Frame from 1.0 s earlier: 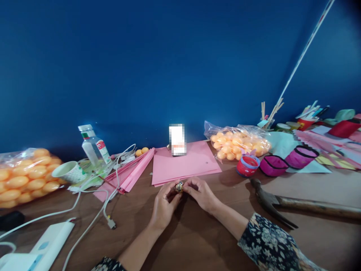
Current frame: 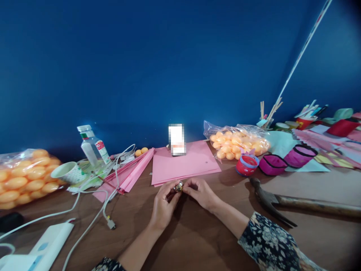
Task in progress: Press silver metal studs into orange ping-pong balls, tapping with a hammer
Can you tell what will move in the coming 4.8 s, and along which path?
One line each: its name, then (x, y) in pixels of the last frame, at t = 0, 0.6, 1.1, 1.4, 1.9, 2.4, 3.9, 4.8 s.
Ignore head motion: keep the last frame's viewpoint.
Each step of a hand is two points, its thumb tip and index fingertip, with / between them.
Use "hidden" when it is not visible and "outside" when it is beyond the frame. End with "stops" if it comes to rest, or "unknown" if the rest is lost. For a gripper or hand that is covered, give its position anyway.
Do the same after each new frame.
right hand: (184, 188)/(185, 191) (183, 189)/(186, 189) (183, 188)/(186, 192) (183, 188)/(185, 192) (183, 188)/(185, 192) (183, 187)/(185, 190) (180, 193)/(177, 185) (182, 188)/(180, 183)

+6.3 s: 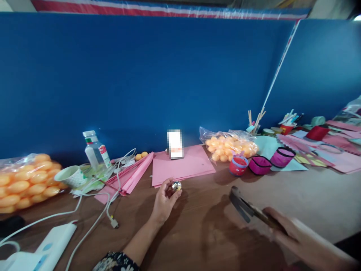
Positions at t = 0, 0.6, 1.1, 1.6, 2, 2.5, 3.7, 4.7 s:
left hand: (180, 191)/(175, 179) (181, 192)/(177, 181) (183, 195)/(180, 180) (181, 192)/(180, 179) (181, 193)/(179, 179) (182, 194)/(181, 181) (173, 185)/(177, 184) (173, 186)/(175, 182)

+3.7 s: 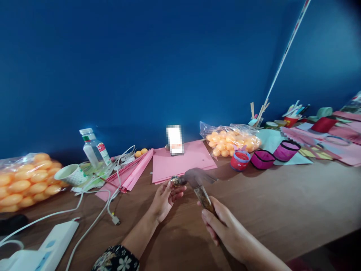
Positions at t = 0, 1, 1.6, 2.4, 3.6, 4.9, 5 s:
silver-studded ping-pong ball: (175, 181) (175, 182) (176, 182) (177, 182) (176, 181) (180, 183) (181, 185)
left hand: (174, 182)/(178, 180) (173, 182)/(176, 179) (171, 182)/(175, 175) (172, 182)/(176, 181) (173, 183)/(176, 177) (178, 187)/(177, 175) (179, 188)/(178, 175)

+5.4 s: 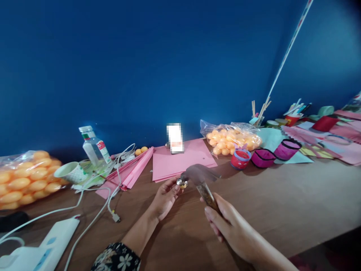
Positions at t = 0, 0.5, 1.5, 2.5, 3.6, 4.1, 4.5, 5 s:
claw hammer with wooden handle: (209, 199) (207, 203) (206, 204) (282, 205) (284, 190) stops
right hand: (207, 208)/(209, 215) (206, 214)/(204, 210) (203, 213)/(202, 213) (272, 203)/(263, 195) unknown

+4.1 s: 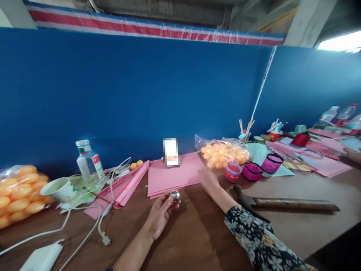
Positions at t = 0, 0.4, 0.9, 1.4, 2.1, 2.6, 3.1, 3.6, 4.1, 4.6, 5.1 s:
right hand: (202, 174)/(199, 175) (195, 177)/(193, 179) (186, 192)/(184, 192) (187, 192)/(184, 192) (187, 191)/(184, 191) (187, 192)/(184, 191) (186, 195)/(183, 193) (186, 192)/(183, 192) (186, 192)/(185, 191) (186, 192)/(184, 192) (184, 193)/(184, 195)

